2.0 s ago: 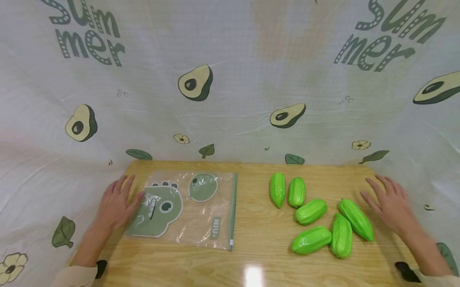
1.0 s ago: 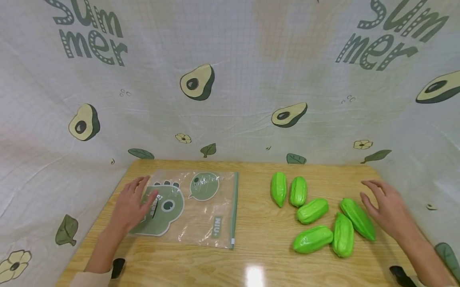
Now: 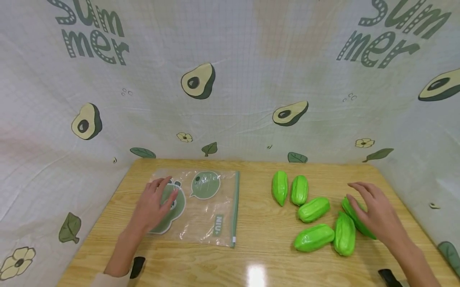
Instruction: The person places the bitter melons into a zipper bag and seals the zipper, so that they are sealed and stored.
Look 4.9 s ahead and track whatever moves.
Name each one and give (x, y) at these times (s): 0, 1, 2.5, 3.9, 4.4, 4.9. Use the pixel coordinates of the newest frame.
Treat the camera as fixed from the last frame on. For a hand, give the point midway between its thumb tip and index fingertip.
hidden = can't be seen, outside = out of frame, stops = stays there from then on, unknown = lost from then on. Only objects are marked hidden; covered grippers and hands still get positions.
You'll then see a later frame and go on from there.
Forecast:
left hand: (173, 187) (194, 186) (219, 190) (236, 203) (239, 210) (235, 211)
right hand: (353, 193) (327, 194) (282, 194) (257, 209) (252, 212) (250, 213)

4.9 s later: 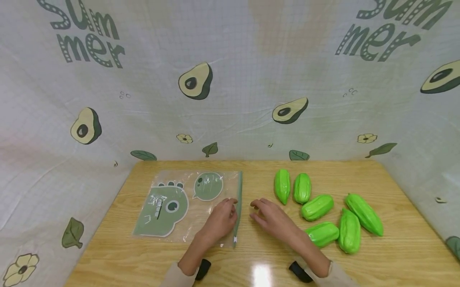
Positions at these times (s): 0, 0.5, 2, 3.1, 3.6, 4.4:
clear zipper bag with green dinosaur print: (191, 207) (195, 208) (202, 204) (206, 201) stops
right hand: (253, 214) (248, 210) (251, 211) (253, 213) (253, 211) (264, 208)

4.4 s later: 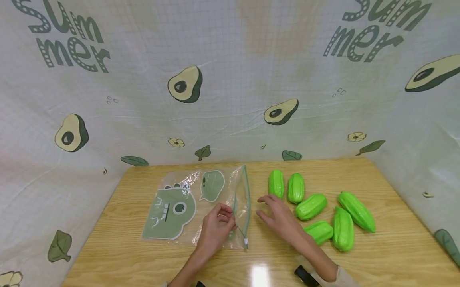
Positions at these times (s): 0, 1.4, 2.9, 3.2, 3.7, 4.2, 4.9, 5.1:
green bitter melon: (316, 234) (316, 234) (315, 237) (315, 236) (309, 234) (305, 233) (294, 223) (291, 219)
right hand: (259, 210) (280, 230) (299, 253) (300, 252) (295, 238) (293, 224) (292, 209) (292, 204)

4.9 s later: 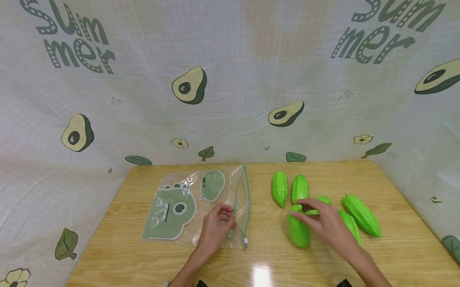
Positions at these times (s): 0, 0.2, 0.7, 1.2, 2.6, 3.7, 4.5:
green bitter melon: (298, 226) (295, 223) (286, 210) (277, 204) (253, 195) (244, 196) (236, 198)
right hand: (296, 212) (296, 207) (293, 196) (289, 191) (264, 185) (255, 188) (248, 192)

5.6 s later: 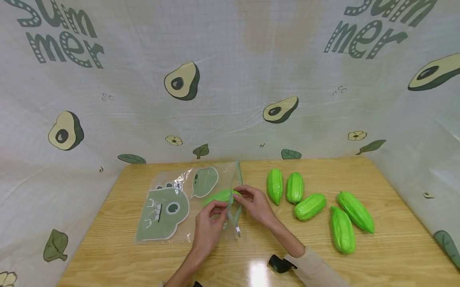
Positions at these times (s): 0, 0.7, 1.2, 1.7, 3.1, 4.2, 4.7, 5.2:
green bitter melon: (220, 200) (215, 202) (211, 202) (208, 203) (203, 205) (200, 210) stops
right hand: (235, 195) (232, 196) (228, 197) (225, 197) (220, 197) (226, 206) (233, 202) (241, 199)

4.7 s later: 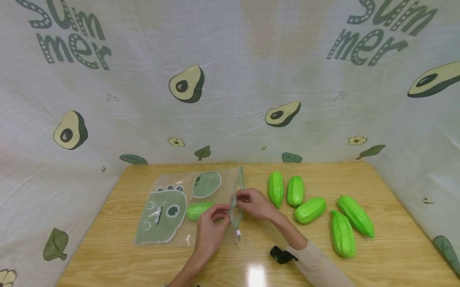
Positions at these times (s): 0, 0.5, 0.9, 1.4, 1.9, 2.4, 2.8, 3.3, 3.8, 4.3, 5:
right hand: (234, 204) (243, 200) (251, 198) (262, 195) (270, 194) (274, 195) (274, 195) (274, 196) (273, 196) (276, 194) (279, 190)

